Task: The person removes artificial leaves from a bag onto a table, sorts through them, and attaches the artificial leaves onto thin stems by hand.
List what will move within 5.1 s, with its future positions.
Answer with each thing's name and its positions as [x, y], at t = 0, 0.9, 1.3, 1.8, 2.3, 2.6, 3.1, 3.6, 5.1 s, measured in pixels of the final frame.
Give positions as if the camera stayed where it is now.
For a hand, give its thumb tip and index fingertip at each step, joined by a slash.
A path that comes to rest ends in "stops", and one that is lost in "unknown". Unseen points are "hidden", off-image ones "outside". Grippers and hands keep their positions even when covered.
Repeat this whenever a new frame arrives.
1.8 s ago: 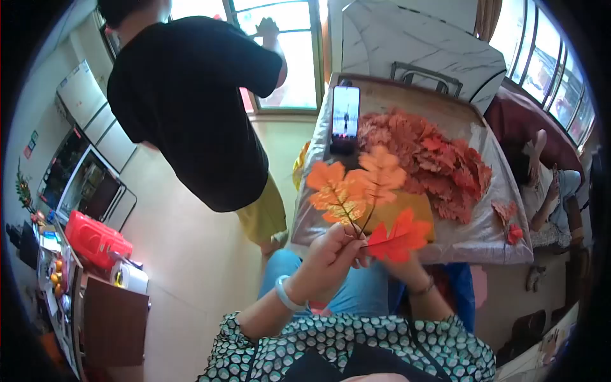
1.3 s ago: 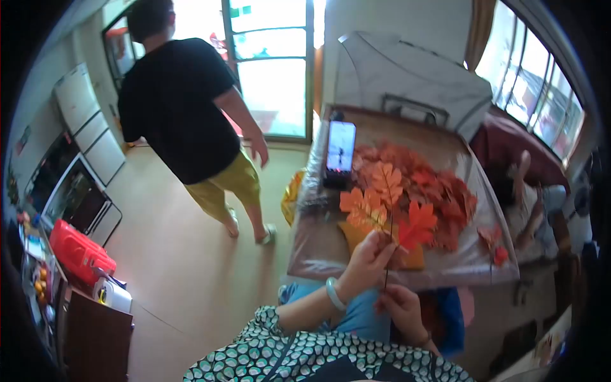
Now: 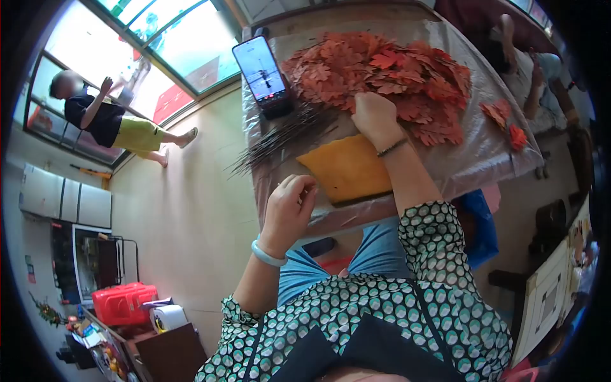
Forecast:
thin brown branched stem: hidden hidden hidden hidden hidden hidden [318, 115] hidden [132, 150]
left hand: [314, 192]/[313, 186] [245, 368]/[240, 368] [235, 297]/[233, 295] [306, 159]/[307, 156] [293, 154]/[293, 153] [280, 144]/[280, 142] [312, 115]/[314, 114] [280, 137]/[284, 133] [146, 163]/[148, 159]
right hand: [356, 111]/[361, 105] [368, 110]/[372, 104] [376, 97]/[375, 89] [379, 96]/[377, 89] [344, 130]/[353, 125] [338, 112]/[339, 109] [352, 91]/[348, 90] [347, 109]/[340, 94] [200, 125]/[197, 122]

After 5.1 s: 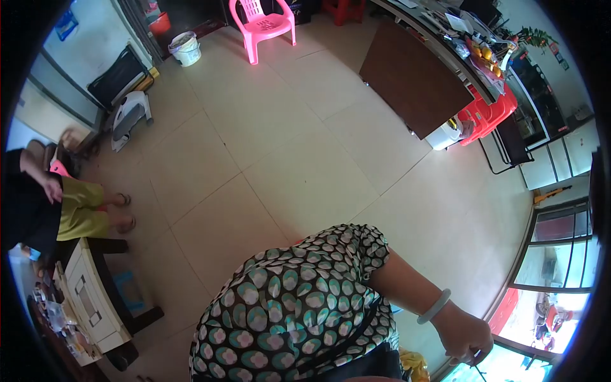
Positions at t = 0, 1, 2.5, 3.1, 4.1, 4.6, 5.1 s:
thin brown branched stem: [478, 369] hidden outside outside outside outside hidden
left hand: [465, 363]/[464, 364] outside outside outside outside outside outside
right hand: [439, 357]/[443, 356] outside outside outside outside outside outside

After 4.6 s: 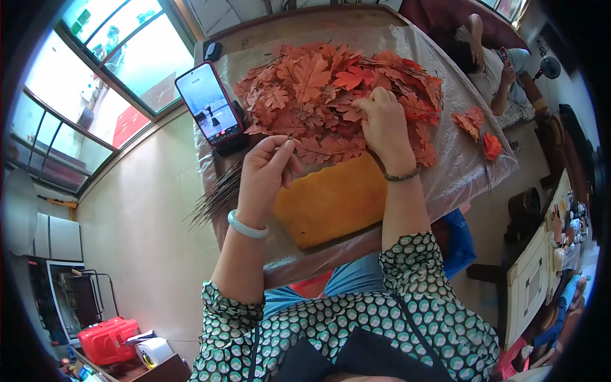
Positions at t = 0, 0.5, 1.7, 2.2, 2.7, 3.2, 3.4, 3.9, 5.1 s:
thin brown branched stem: [289, 138] hidden hidden [320, 121] [318, 125] [314, 137] [313, 140] [316, 136] [310, 133]
rust-orange artificial oak leaf: [311, 76] [318, 66] hidden [379, 74] [380, 82] [385, 92] [384, 100] [349, 47] [326, 56]
yellow-orange artificial leaf: hidden hidden [343, 62] [351, 68] [333, 74] [318, 79] [315, 85] [295, 76] [275, 83]
left hand: [288, 142]/[297, 145] [302, 135]/[306, 136] outside [318, 132]/[318, 129] [320, 136]/[322, 130] [314, 148]/[317, 144] [311, 147]/[315, 146] [316, 147]/[328, 148] [310, 141]/[316, 142]
right hand: [365, 111]/[362, 104] [355, 99]/[354, 94] [351, 94]/[346, 94] [333, 99]/[327, 100] [325, 111]/[316, 120] [315, 124]/[308, 130] [311, 130]/[305, 134] [334, 89]/[327, 99] [335, 94]/[329, 98]

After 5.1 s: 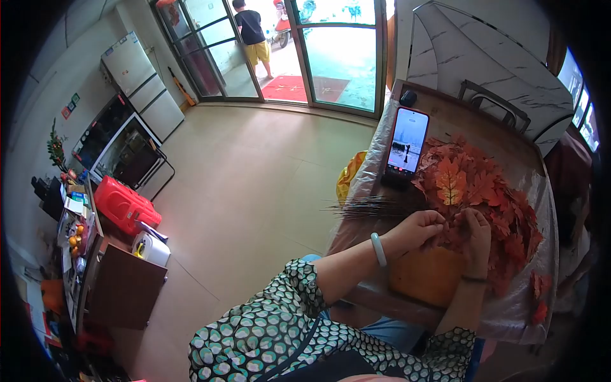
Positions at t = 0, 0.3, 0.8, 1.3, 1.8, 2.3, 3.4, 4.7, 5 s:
thin brown branched stem: [446, 223] [444, 222] [432, 210] [435, 212] [437, 212] [439, 211] hidden [452, 231] [441, 223]
rust-orange artificial oak leaf: [482, 188] [480, 187] [455, 166] [461, 170] [469, 173] [461, 169] [481, 181] [493, 204] [476, 176]
yellow-orange artificial leaf: [450, 181] [450, 182] [437, 173] [442, 176] [439, 177] [436, 175] [451, 181] [472, 201] [454, 181]
bright red artificial maple leaf: [497, 197] [497, 197] [497, 197] [497, 201] [506, 193] [517, 180] [453, 243] [484, 232] [472, 226]
left hand: [443, 227]/[445, 230] [443, 227]/[445, 229] [432, 210]/[437, 211] [435, 217]/[439, 220] [440, 221]/[443, 221] [438, 214]/[442, 214] [446, 235]/[448, 226] [441, 237]/[439, 241] [438, 226]/[439, 228]
right hand: [470, 210]/[465, 210] [471, 211]/[466, 211] [523, 226]/[519, 222] [488, 219]/[490, 213] [498, 218]/[508, 204] [526, 197]/[530, 189] [461, 266]/[456, 269] [462, 231]/[462, 230] [451, 228]/[445, 224]

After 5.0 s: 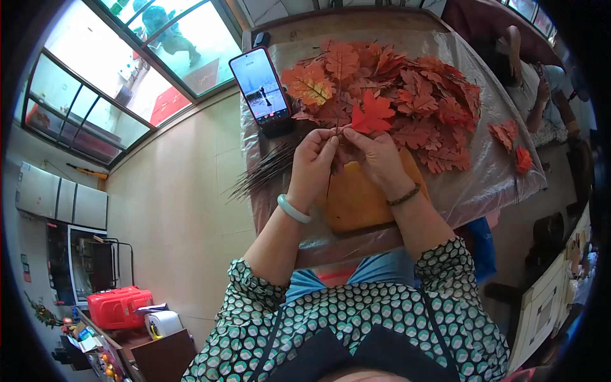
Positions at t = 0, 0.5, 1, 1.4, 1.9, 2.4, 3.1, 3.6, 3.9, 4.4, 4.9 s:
thin brown branched stem: [337, 132] [337, 133] [335, 134] [335, 135] [382, 106] hidden hidden hidden hidden hidden hidden
rust-orange artificial oak leaf: [342, 60] [347, 60] [346, 63] [339, 63] [393, 50] hidden hidden hidden hidden hidden hidden
yellow-orange artificial leaf: [310, 83] [311, 82] [307, 84] [305, 87] [363, 55] [373, 64] [511, 144] stops
bright red artificial maple leaf: [371, 113] [370, 113] [368, 114] [364, 117] [409, 104] [454, 81] [528, 175] stops
rust-orange artificial oak leaf: hidden hidden hidden hidden hidden hidden hidden hidden hidden [362, 71] [371, 99]
left hand: [336, 138]/[340, 138] [336, 140]/[339, 139] [335, 140]/[339, 141] [335, 140]/[340, 140] [312, 160]/[308, 161] [302, 148]/[301, 153] [304, 149]/[304, 145] [318, 152]/[319, 151] [325, 147]/[331, 146] [323, 146]/[328, 147] [322, 146]/[331, 155]
right hand: [352, 130]/[344, 130] [352, 128]/[344, 130] [347, 132]/[340, 137] [344, 134]/[341, 146] [386, 108]/[385, 98] [427, 118]/[422, 103] [442, 133]/[444, 123] [381, 90]/[379, 88] [380, 95]/[380, 96] [372, 103]/[368, 101] [350, 118]/[345, 118]

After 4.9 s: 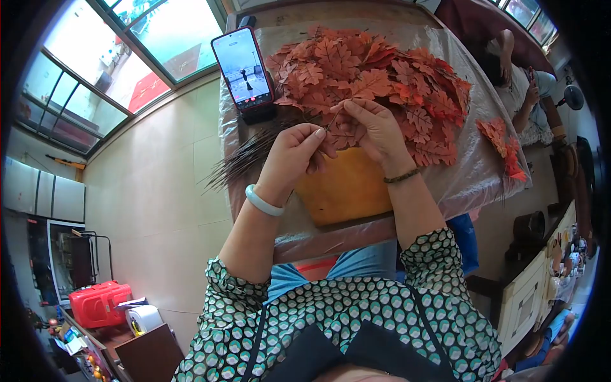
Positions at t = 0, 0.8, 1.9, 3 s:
thin brown branched stem: [328, 125] [327, 132] hidden [314, 122]
rust-orange artificial oak leaf: [371, 85] [362, 87] hidden [344, 75]
left hand: [321, 129]/[330, 139] [322, 134]/[330, 143] [297, 128]/[304, 130] [304, 130]/[313, 134]
right hand: [350, 103]/[344, 103] [345, 112]/[338, 117] [375, 102]/[378, 84] [341, 115]/[329, 107]

